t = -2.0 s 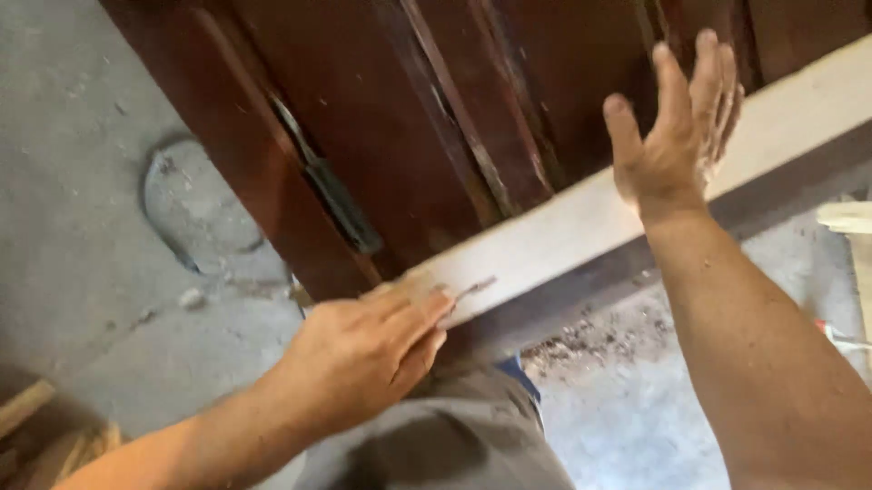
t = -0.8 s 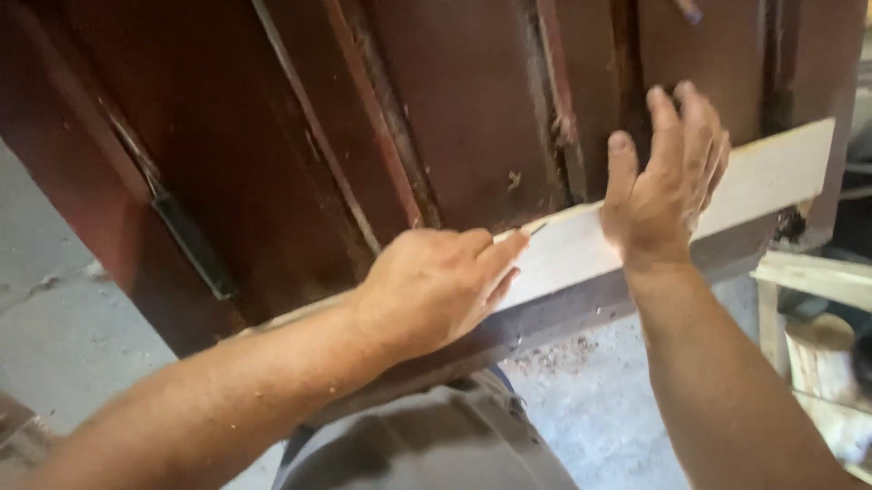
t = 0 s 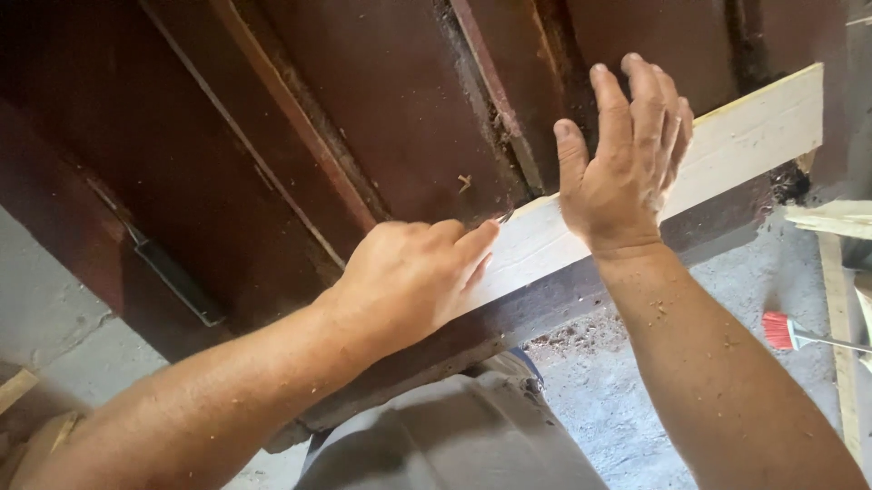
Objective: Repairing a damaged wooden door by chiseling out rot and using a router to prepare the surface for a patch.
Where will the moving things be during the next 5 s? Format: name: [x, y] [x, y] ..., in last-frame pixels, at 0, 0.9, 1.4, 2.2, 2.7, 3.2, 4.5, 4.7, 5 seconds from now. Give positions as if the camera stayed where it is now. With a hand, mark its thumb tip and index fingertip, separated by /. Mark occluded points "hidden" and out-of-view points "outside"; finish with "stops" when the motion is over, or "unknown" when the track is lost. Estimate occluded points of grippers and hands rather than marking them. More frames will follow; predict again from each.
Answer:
pale wooden plank: [534, 245] [524, 254] [523, 253] [528, 250] [511, 265] [500, 282] [663, 158] [649, 172] [667, 156]
small red-handled screwdriver: [496, 222] [408, 271] [409, 275] [502, 222] [387, 283] [378, 320] [708, 70] [678, 96] [656, 115]
left hand: [485, 262]/[484, 240] [390, 302]/[386, 295] [398, 303]/[400, 293] [484, 259]/[479, 250] [367, 308]/[356, 321] [376, 346]/[386, 316] [695, 121]/[704, 81] [663, 141]/[674, 104] [645, 141]/[658, 107]
right hand: [564, 121]/[597, 71] [563, 124]/[599, 75] [564, 125]/[598, 78] [565, 123]/[598, 73] [565, 125]/[599, 74] [602, 136]/[627, 83] [676, 242]/[672, 186] [684, 251]/[680, 175] [705, 212]/[725, 117]

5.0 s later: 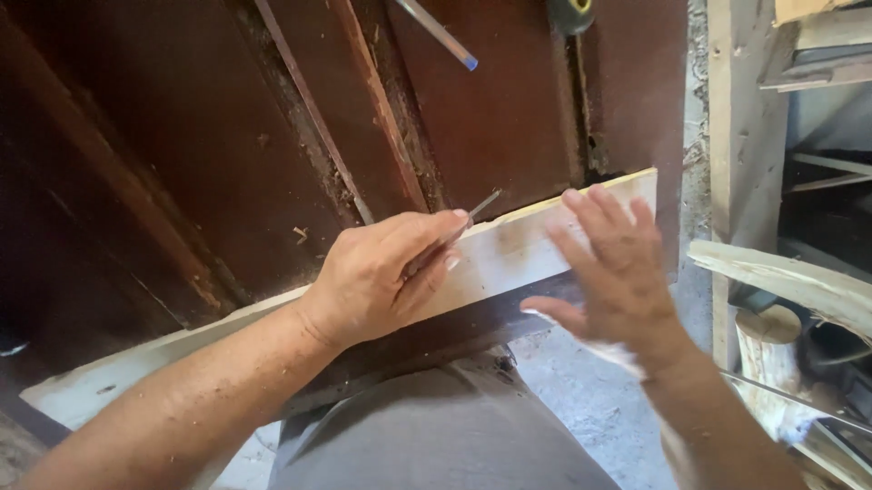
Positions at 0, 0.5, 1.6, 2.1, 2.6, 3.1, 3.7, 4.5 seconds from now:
pale wooden plank: [461, 272] [463, 281] [458, 278] [457, 274] [530, 252] [574, 250] [503, 270] [564, 248]
small red-handled screwdriver: [456, 229] [467, 225] [471, 235] [466, 226] [535, 226] [593, 205] [508, 232] [581, 204]
left hand: [445, 251]/[457, 222] [457, 252]/[465, 219] [465, 256]/[479, 225] [457, 251]/[466, 222] [532, 261]/[534, 231] [580, 225]/[582, 219] [489, 256]/[466, 265] [569, 242]/[574, 211]
right hand: [521, 309]/[548, 223] [553, 260]/[572, 185] [642, 167]/[669, 139] [649, 153]/[656, 124] [655, 157]/[671, 125] [672, 156]/[676, 115] [669, 160]/[678, 123] [663, 159]/[667, 124]

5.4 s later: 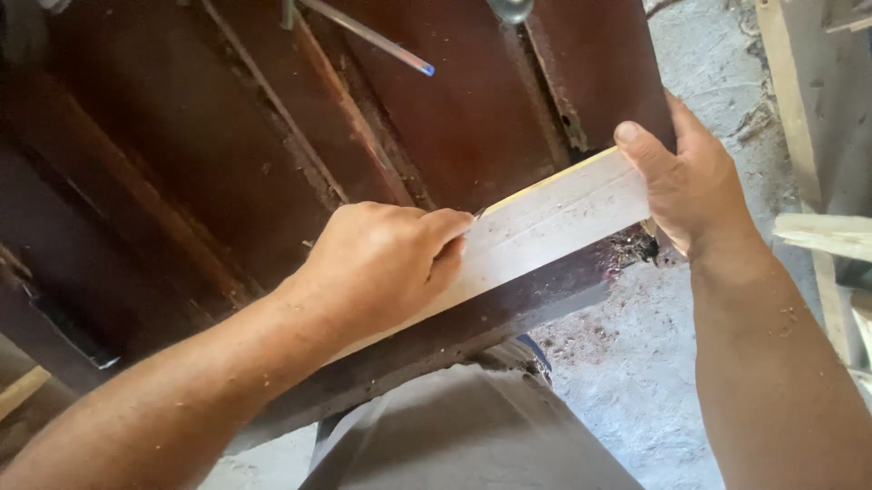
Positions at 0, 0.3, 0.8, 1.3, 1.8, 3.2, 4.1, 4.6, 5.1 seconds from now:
pale wooden plank: [470, 265] [433, 279] [391, 297] [365, 307] [382, 302] [352, 314] [367, 315] [379, 347] [275, 186]
small red-handled screwdriver: [473, 220] [375, 275] [214, 295] [232, 309] [216, 358] [122, 419] stops
left hand: [453, 244]/[458, 240] [399, 270]/[412, 258] [258, 320]/[272, 297] [350, 362]/[300, 305] [345, 375]/[302, 314] [181, 456]/[136, 404] [192, 443]/[154, 391] [199, 443]/[141, 392] [64, 436]/outside
right hand: [626, 127]/[643, 92] [619, 131]/[629, 97] [609, 134]/[619, 107] [612, 136]/[666, 96] [612, 160]/[653, 109] [481, 237]/[512, 207] [451, 179]/[522, 220] [500, 206]/[580, 225] [536, 454]/[603, 336]

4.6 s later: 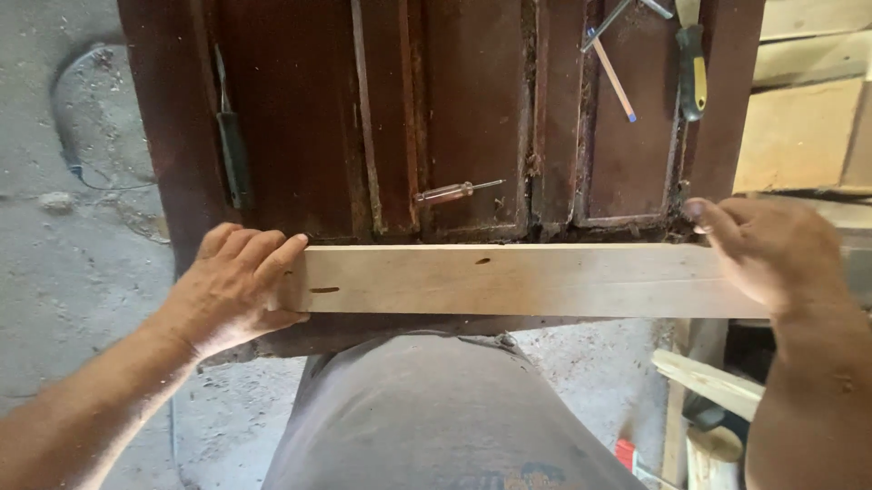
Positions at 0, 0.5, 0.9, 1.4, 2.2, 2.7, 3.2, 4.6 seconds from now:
pale wooden plank: [525, 279] [510, 132] [475, 81] [460, 68] [468, 73] stops
small red-handled screwdriver: [459, 191] [459, 191] [459, 191] [459, 191] [480, 201] [528, 158] [538, 146] [486, 155]
left hand: [298, 317]/[301, 240] [245, 241]/[231, 166] [240, 180]/[218, 64] [287, 149]/[265, 104] [464, 211]/[460, 175] [486, 161]/[479, 143] [484, 156]/[484, 135] [474, 161]/[475, 147]
right hand: [697, 198]/[712, 234] [855, 254]/outside [625, 323]/[639, 299] [548, 330]/[575, 303] [544, 334]/[579, 300] [594, 319]/[599, 295] [596, 314]/[600, 293] [563, 315]/[567, 295]

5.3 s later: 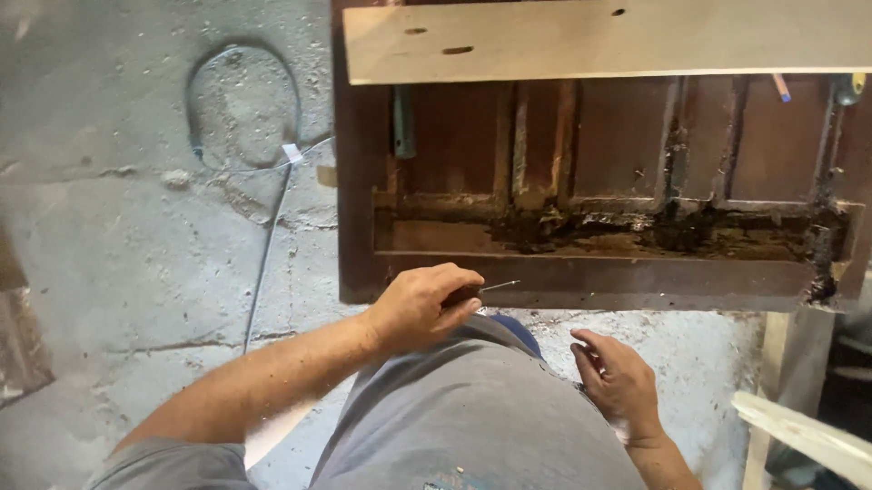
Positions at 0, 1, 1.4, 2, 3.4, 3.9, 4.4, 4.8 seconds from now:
small red-handled screwdriver: [477, 290] [287, 354] [152, 303] [185, 170] outside outside outside outside
left hand: [477, 306]/[481, 283] [269, 391]/[273, 359] [118, 332]/[128, 314] [174, 177]/[181, 168] outside outside stops
right hand: [576, 351]/[573, 336] [455, 367]/[457, 351] [360, 272]/[386, 247] [374, 249]/[400, 231] [350, 223]/[384, 226] [360, 229]/[380, 224] stops

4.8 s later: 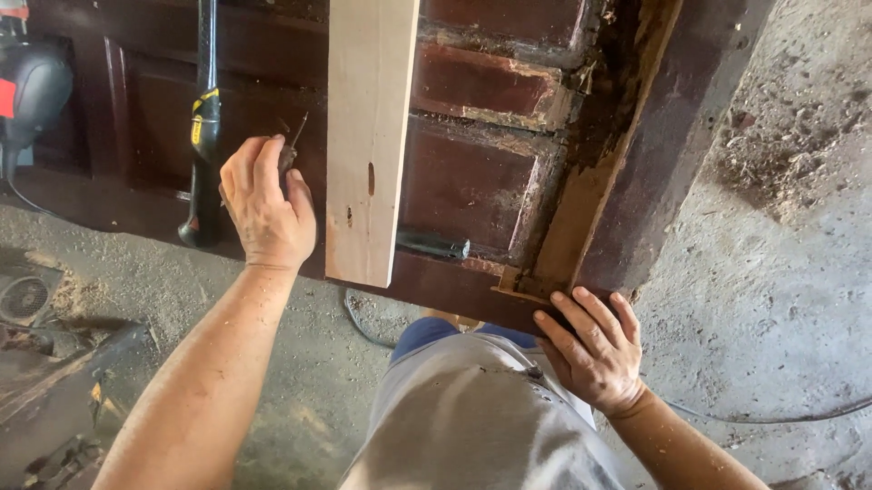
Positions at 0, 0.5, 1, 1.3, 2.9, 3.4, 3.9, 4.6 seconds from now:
small red-handled screwdriver: [289, 155] [303, 153] [311, 137] [297, 145] [292, 168] stops
dark-handled chisel: [420, 244] [420, 244] [420, 244] [420, 244] [420, 244] [420, 244] [236, 167] [52, 154]
electric wood router: [25, 88] [25, 88] [25, 88] [25, 88] [25, 88] [25, 88] outside outside
left hand: [289, 176]/[281, 140] [282, 181]/[277, 149] [256, 203]/[233, 169] [201, 230]/[169, 204] unknown
right hand: [540, 335]/[537, 315] [533, 343]/[533, 320] [551, 320]/[553, 295] [514, 286]/[519, 257] [314, 288]/[322, 261] [412, 273]/[430, 244] [202, 215]/[229, 215] [200, 283]/[214, 263]

